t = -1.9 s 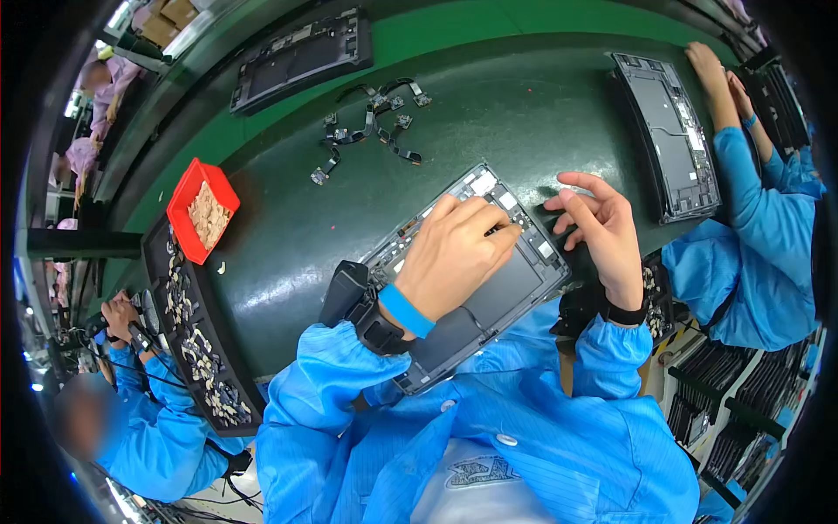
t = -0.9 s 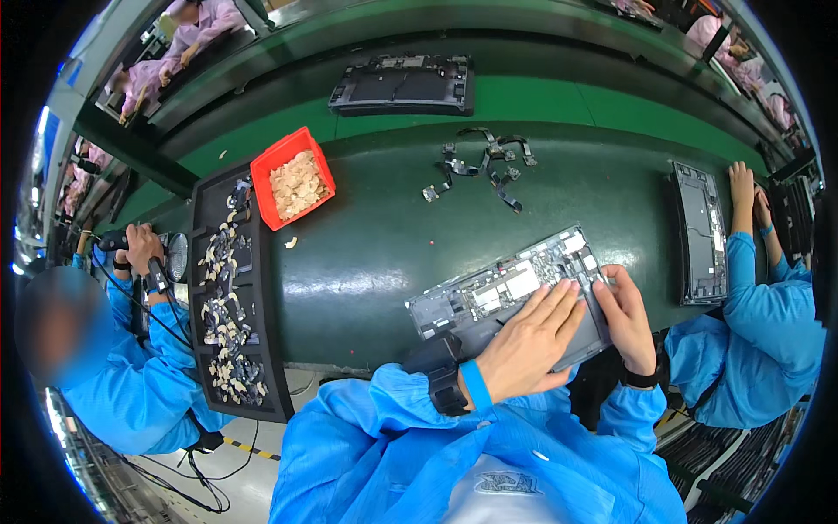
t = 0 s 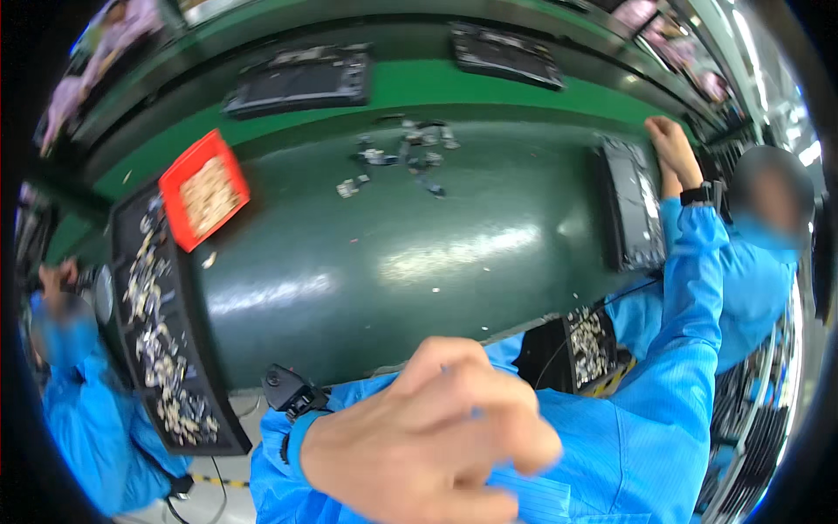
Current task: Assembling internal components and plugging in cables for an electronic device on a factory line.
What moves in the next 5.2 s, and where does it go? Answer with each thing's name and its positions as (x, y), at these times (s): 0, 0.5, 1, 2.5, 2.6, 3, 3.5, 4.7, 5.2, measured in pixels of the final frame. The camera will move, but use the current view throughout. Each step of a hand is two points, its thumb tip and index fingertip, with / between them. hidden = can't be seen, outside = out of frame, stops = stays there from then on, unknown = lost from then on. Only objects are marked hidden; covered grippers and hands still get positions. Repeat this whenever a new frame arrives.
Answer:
open gray tablet chassis: (632, 203) (632, 203) (651, 210) (465, 253) stops
black flex cable with small circuit board: hidden hidden hidden (386, 298) (383, 294) (396, 280) (471, 326) (409, 242) (408, 247)
left hand: (500, 499)/(510, 491) (538, 380)/(540, 379) (483, 373)/(487, 362) (368, 291)/(366, 285) (363, 287)/(361, 282) (384, 264)/(375, 244) (455, 330)/(453, 298) (400, 256)/(401, 232) (255, 205)/(251, 186)
right hand: (651, 129)/(653, 117) (661, 222)/(662, 227) (698, 291)/(693, 283) (412, 310)/(398, 296) (408, 307)/(394, 290) (423, 292)/(405, 273) (491, 368)/(476, 342) (416, 259)/(400, 249) (419, 250)/(406, 239)

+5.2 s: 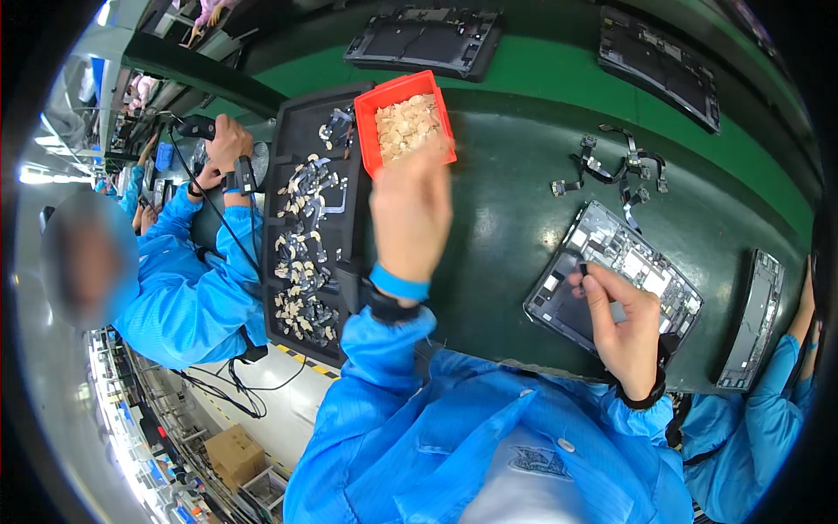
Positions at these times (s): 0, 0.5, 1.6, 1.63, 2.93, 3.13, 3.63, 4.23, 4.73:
black flex cable with small circuit board: (581, 272) (605, 281) (684, 328) (684, 328) (675, 327) (674, 327) (673, 326) (673, 328) (681, 331)
left hand: (451, 172)/(452, 152) (590, 306)/(592, 300) (647, 323)/(675, 320) stops
right hand: (589, 281)/(582, 263) (613, 309)/(616, 281) (687, 332)/(688, 326) (687, 332)/(688, 326) (677, 329)/(675, 330) (677, 329)/(674, 331) (676, 329)/(674, 330) (677, 327)/(674, 329) (691, 330)/(685, 332)

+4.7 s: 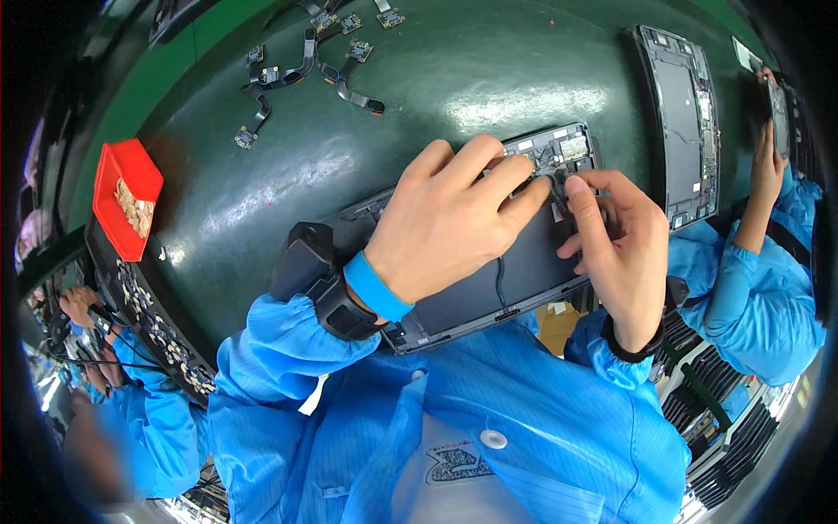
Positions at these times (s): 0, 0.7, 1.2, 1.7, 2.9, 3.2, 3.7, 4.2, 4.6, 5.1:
open gray tablet chassis: (474, 242) (474, 242) (474, 242) (474, 242) (474, 242) (474, 242) (474, 242) (477, 228) (489, 238) outside
black flex cable with small circuit board: (559, 193) (593, 214) hidden hidden hidden hidden hidden hidden hidden hidden
left hand: (497, 212)/(529, 187) (561, 241)/(573, 220) (560, 231)/(574, 217) (563, 227)/(574, 215) (564, 234)/(584, 218) (563, 234)/(581, 218) (567, 280)/(582, 219) (539, 313)/(570, 217) (562, 328)/(601, 228) (410, 288)/(398, 229)
right hand: (575, 185)/(572, 188) (607, 203)/(600, 193) (610, 196)/(607, 187) (606, 195)/(602, 186) (598, 213)/(598, 197) (597, 212)/(598, 196) (592, 214)/(597, 198) (595, 214)/(610, 194) (638, 212)/(654, 173) unknown

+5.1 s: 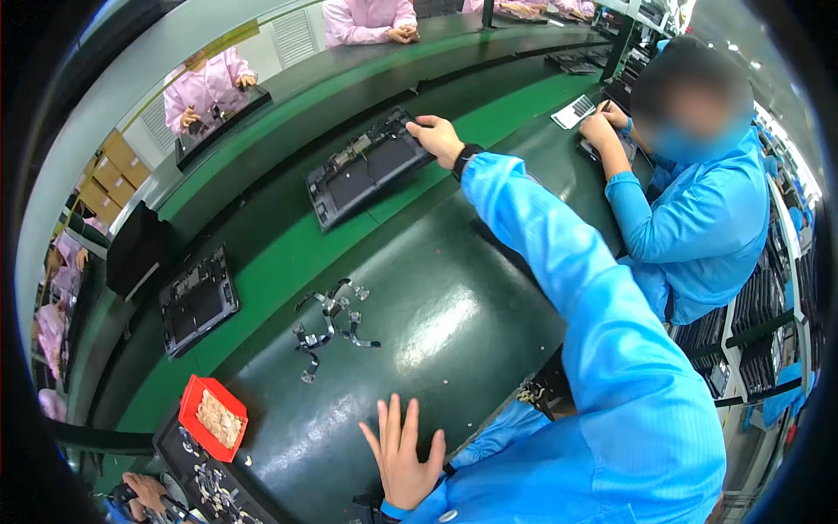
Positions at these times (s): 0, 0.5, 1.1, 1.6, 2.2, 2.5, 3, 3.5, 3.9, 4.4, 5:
open gray tablet chassis: (371, 166) (345, 166) stops
open gray tablet chassis: (551, 231) (551, 231) (540, 234) (467, 369) (439, 383) stops
black flex cable with small circuit board: hidden hidden hidden hidden (179, 443) (380, 409) (393, 388) (386, 399) (364, 421) (374, 382) (382, 398)
left hand: (443, 437)/(418, 404) (437, 435)/(426, 413) (440, 438)/(430, 413) (238, 486)/(230, 485) (190, 460)/(184, 454) (355, 434)/(351, 411) (388, 398)/(376, 384) (384, 404)/(374, 391) (364, 425)/(355, 420) (236, 415)/(212, 403) (383, 416)/(380, 401)
right hand: (403, 124)/(415, 120) (570, 202)/(576, 192) (592, 228)/(579, 231) (500, 290)/(488, 289) (486, 278)/(478, 273) (412, 414)/(392, 388) (417, 396)/(392, 383) (416, 405)/(384, 390) (397, 418)/(375, 409) (386, 384)/(372, 374) (397, 422)/(394, 420)

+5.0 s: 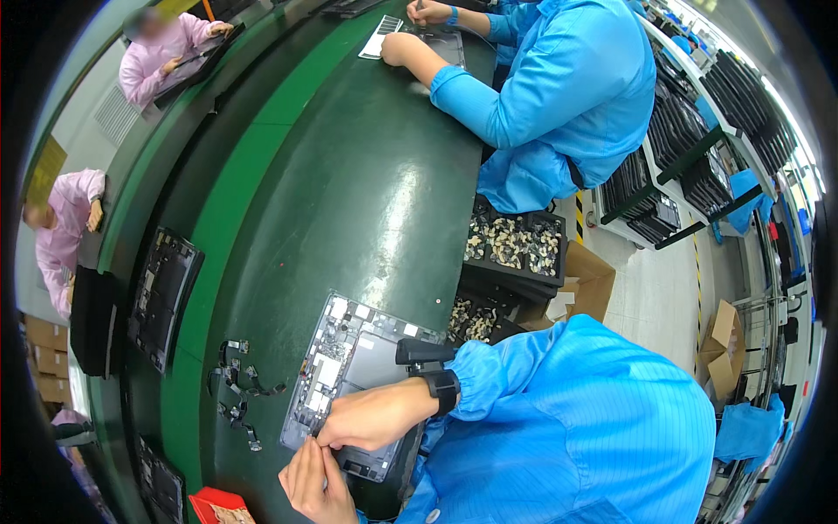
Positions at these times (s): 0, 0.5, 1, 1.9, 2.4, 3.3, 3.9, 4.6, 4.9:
open gray tablet chassis: (360, 383) (360, 383) (360, 383) (368, 387) (397, 394) stops
black flex cable with small circuit board: (314, 436) (323, 464) (302, 434) (392, 323) (374, 333) (370, 345) (369, 346) (380, 346) (379, 346)
left hand: (326, 451)/(313, 441) (278, 490)/(269, 483) (278, 483)/(276, 481) (349, 368)/(342, 342) (363, 377)/(362, 351) stops
right hand: (340, 452)/(339, 448) (359, 446)/(326, 451) (335, 416)/(300, 425) (385, 318)/(375, 312) (378, 333)/(377, 327) (374, 337)/(374, 332) (373, 339)/(372, 335) (373, 334)/(372, 331) (379, 311)/(375, 294)

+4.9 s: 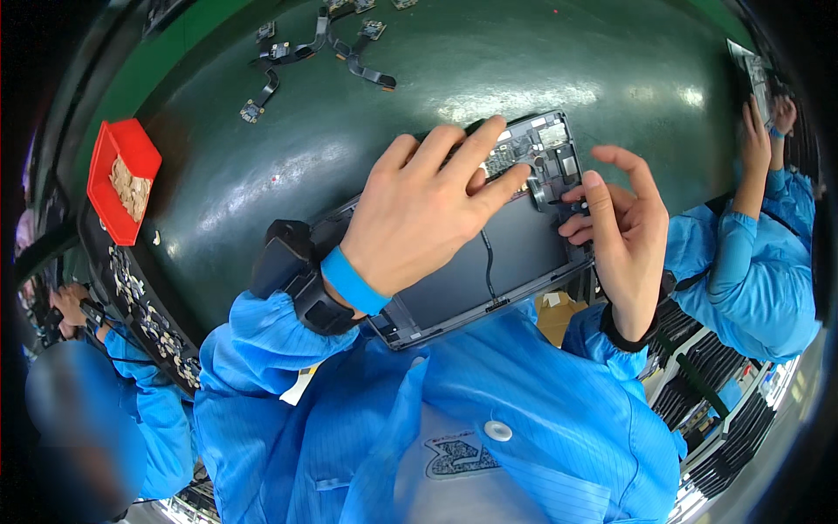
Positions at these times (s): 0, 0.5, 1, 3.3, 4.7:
open gray tablet chassis: (461, 233) (461, 233) (461, 233) (461, 233) (451, 218)
black flex cable with small circuit board: (541, 194) (575, 209) hidden hidden hidden
left hand: (470, 182)/(514, 168) (543, 232)/(564, 208) (544, 218)/(559, 204) (546, 220)/(562, 202) (538, 293)/(552, 194)
right hand: (588, 177)/(591, 157) (608, 176)/(607, 160) (612, 176)/(611, 160) (585, 178)/(574, 170) (572, 184)/(576, 180)

